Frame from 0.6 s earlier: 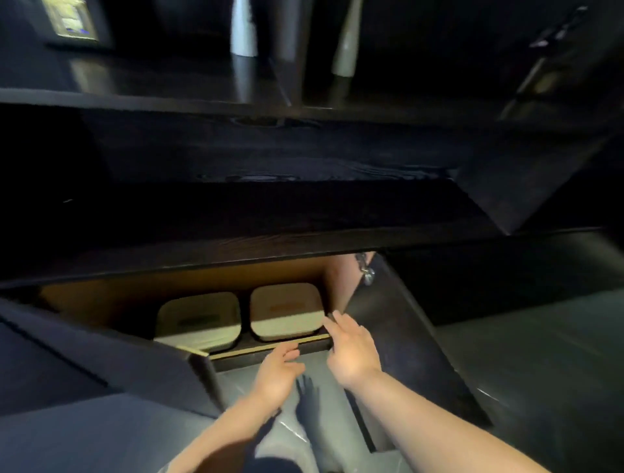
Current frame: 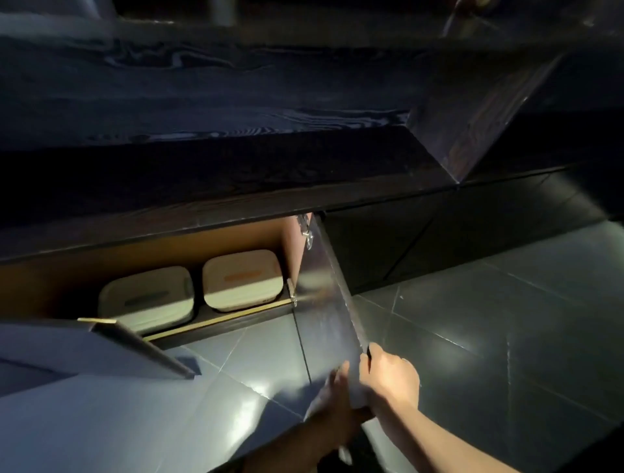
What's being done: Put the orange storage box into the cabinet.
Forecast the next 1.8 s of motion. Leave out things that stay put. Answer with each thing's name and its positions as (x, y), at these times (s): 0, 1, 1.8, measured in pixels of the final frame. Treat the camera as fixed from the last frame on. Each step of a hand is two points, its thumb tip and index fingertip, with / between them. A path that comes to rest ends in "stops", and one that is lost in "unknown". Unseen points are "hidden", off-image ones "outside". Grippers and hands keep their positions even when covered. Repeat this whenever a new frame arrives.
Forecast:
dark cabinet door: (330, 312) (230, 248) (224, 233)
dark cabinet door with brass pull: (78, 349) (62, 329) (58, 318)
left hand: (370, 401)/(349, 359) (154, 302)/(158, 320) (145, 253)/(150, 273)
right hand: (364, 353)/(367, 355) (166, 296)/(169, 282) (175, 274)/(163, 230)

